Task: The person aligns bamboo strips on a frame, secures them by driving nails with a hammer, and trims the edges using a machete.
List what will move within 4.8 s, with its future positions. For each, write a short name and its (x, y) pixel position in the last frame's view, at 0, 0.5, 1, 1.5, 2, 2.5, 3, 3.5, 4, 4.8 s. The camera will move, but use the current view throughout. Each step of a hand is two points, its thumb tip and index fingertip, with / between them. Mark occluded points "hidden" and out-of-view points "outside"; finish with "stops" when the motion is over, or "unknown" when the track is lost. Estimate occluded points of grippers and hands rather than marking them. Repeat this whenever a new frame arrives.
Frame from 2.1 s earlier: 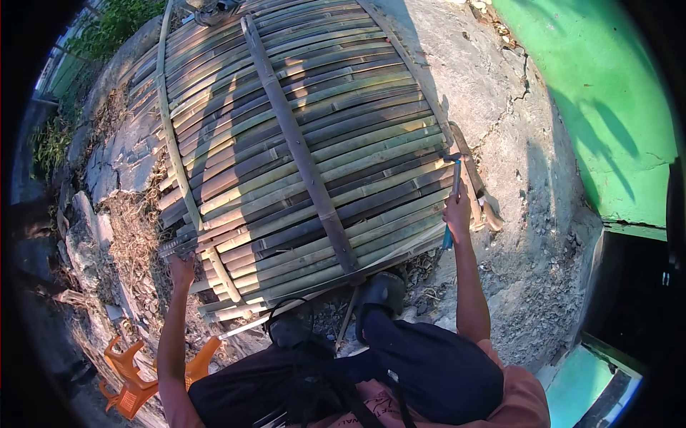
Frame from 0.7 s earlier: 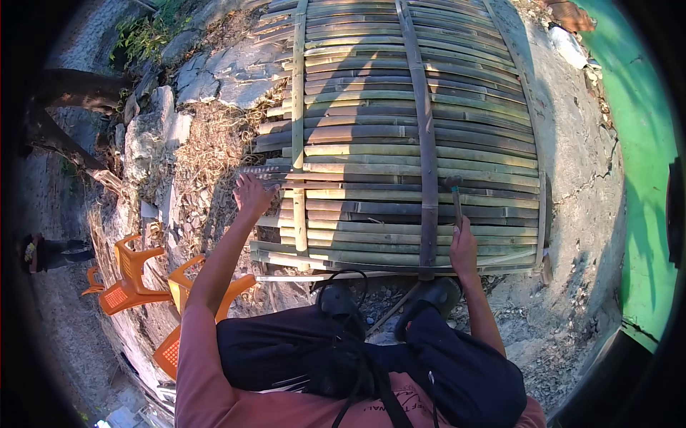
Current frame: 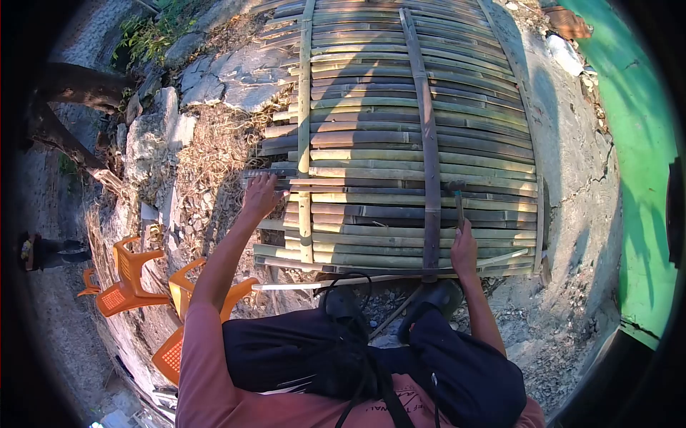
hammer with teal grip: (461, 216) (460, 216) (460, 214) (461, 215) (466, 223) (500, 240) (497, 239) (493, 229) stops
machete: (546, 230) (546, 230) (546, 230) (546, 230) (546, 230) (546, 230) (546, 230) (546, 230) (544, 232) (569, 217)
split dark bamboo strip: (394, 190) (396, 191) (396, 191) (412, 199) (398, 191) (395, 190) (389, 188) (416, 194) (416, 197) (385, 188)
left hand: (286, 189)/(274, 172) (284, 188)/(274, 171) (285, 188)/(273, 171) (286, 191)/(276, 170) (278, 189)/(272, 174) (276, 189)/(271, 178) (265, 170)/(259, 171) (267, 173)/(261, 171) (272, 181)/(267, 168) (287, 180)/(277, 175)
right hand: (458, 229)/(464, 217) (458, 228)/(464, 216) (458, 228)/(464, 216) (460, 229)/(467, 219) (465, 225)/(462, 225) (497, 237)/(495, 234) (496, 240)/(494, 239) (494, 226)/(491, 226) (548, 259)/(556, 252) (590, 248)/(591, 235)

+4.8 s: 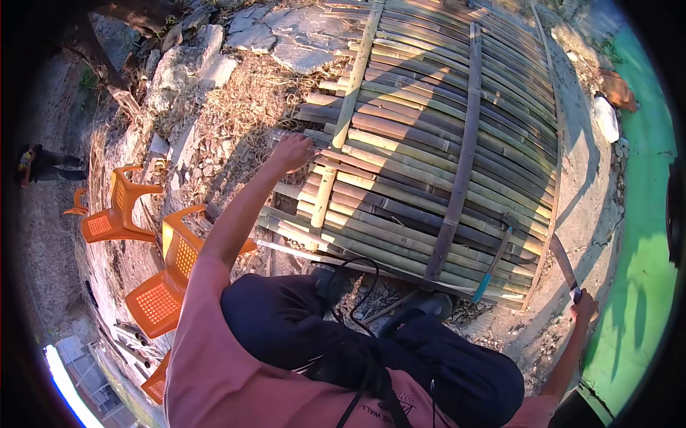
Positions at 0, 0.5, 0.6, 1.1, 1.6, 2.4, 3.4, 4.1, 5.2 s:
machete: (566, 270) (579, 261) (580, 262) (602, 253) (374, 179) (343, 197) (344, 202) (341, 198) (341, 190)
split dark bamboo strip: (413, 188) (407, 179) (415, 186) (411, 185) (390, 177) (388, 179) (390, 182) (390, 177) (395, 178)
left hand: (318, 151)/(309, 142) (311, 149)/(308, 141) (312, 149)/(309, 141) (314, 135)/(311, 135) (313, 131)/(311, 137) (320, 132)/(313, 144) (319, 132)/(313, 142) (326, 146)/(311, 146) (323, 148)/(293, 146)
right hand: (576, 304)/(581, 292) (596, 282)/(598, 278) (600, 288)/(601, 282) (597, 287)/(596, 287) (373, 220)/(370, 227) (329, 226)/(333, 230) (330, 234)/(338, 237) (329, 227)/(337, 229) (329, 231)/(338, 229)

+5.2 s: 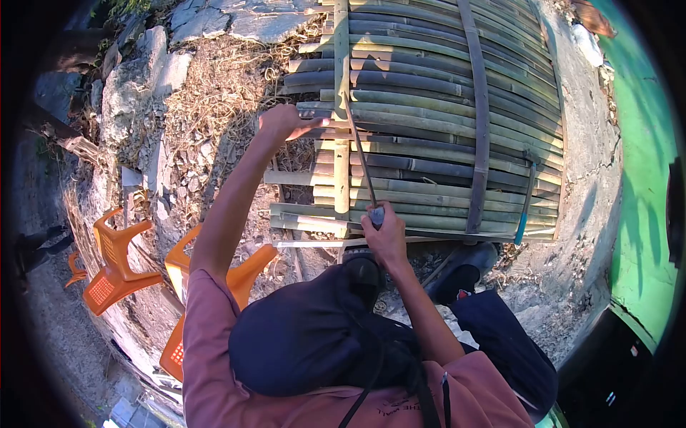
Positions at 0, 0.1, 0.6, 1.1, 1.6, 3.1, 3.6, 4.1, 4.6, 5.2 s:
machete: (362, 163) (365, 162) (364, 156) (364, 156) (362, 155) (356, 151) (355, 147) (369, 154) (357, 153) (353, 138)
left hand: (328, 119)/(288, 126) (327, 119)/(288, 127) (325, 124)/(286, 133) (326, 128)/(296, 130) (317, 125)/(288, 130) (310, 126)/(295, 127) (311, 126)/(295, 127) (310, 138)/(300, 123) (296, 136)/(300, 129) (301, 133)/(303, 129)
right hand: (366, 213)/(373, 208) (370, 211)/(375, 209) (365, 204)/(370, 208) (361, 198)/(366, 208) (360, 196)/(365, 206) (362, 183)/(365, 194) (362, 177)/(367, 191) (376, 193)/(379, 206) (362, 188)/(369, 200) (355, 165)/(360, 180)

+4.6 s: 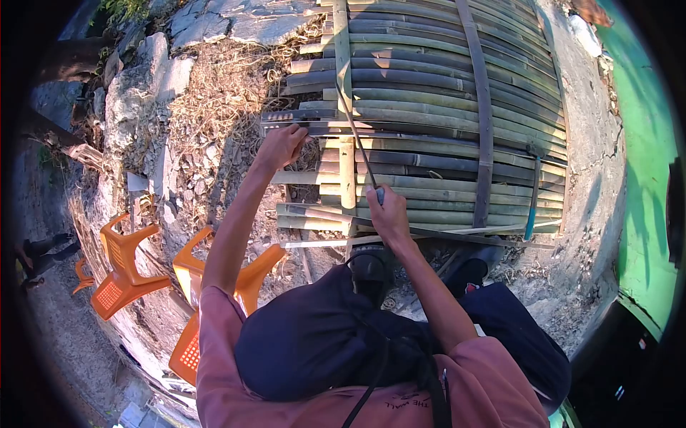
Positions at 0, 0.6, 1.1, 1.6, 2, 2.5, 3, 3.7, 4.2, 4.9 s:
hammer with teal grip: (536, 190) (536, 190) (536, 190) (536, 190) (536, 190) (536, 190) (515, 181) (558, 198) stops
machete: (361, 150) (357, 135) (394, 121) (574, 161) (567, 228) (558, 227) stops
split dark bamboo strip: (420, 131) (424, 133) (436, 133) (440, 134) (435, 136) (427, 135) (407, 135) (433, 143) (435, 139) (429, 138)
left hand: (301, 136)/(304, 129) (306, 132)/(307, 129) (307, 139)/(304, 128) (319, 126)/(329, 106) (320, 124)/(323, 113) (297, 124)/(299, 114) (262, 127)/(267, 118) (277, 138)/(289, 115) (278, 142)/(294, 108) (280, 135)/(294, 110)
right hand: (368, 184)/(375, 197) (360, 162)/(366, 177) (403, 164)/(403, 180) (580, 192)/(584, 203) (555, 239)/(552, 248) (545, 208)/(552, 207) (513, 195)/(518, 191) (560, 199)/(554, 193) (562, 190)/(557, 185) (568, 189)/(564, 187)

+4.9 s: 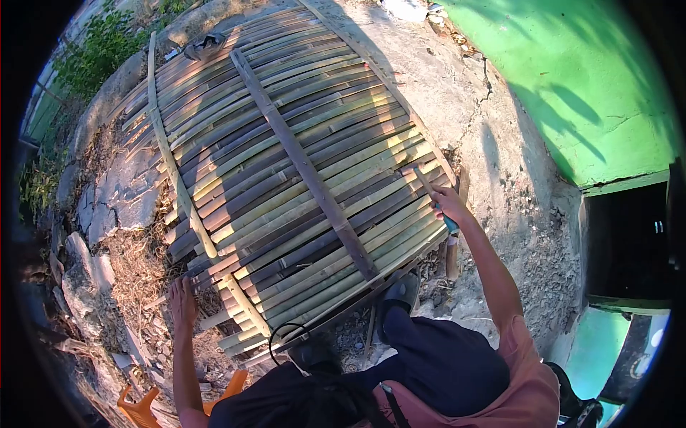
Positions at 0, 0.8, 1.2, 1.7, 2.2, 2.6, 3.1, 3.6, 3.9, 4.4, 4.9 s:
hammer with teal grip: (432, 194) (433, 187) (409, 206) (397, 209) (387, 220) (367, 229) (379, 230) (377, 227) (393, 228) (398, 240) (398, 240)
split dark bamboo strip: (292, 231) (290, 230) (280, 238) (262, 243) (256, 253) (243, 258) (226, 269) (211, 276) (180, 293) (132, 106) hidden
left hand: (186, 296)/(184, 275) (181, 302)/(177, 277) (179, 305)/(174, 279) (174, 303)/(173, 278) (178, 298)/(176, 274) (185, 291)/(182, 274) (188, 289)/(183, 280) (175, 305)/(166, 295) (146, 322)/(138, 311) (109, 227)/(107, 226) unknown
right hand: (437, 183)/(433, 183) (428, 185)/(424, 179) (408, 203)/(404, 193) (399, 203)/(394, 194) (381, 218)/(377, 204) (367, 228)/(362, 216) (378, 234)/(379, 216) (376, 228)/(375, 213) (390, 234)/(392, 216) (400, 236)/(406, 213) (316, 282)/(324, 197)

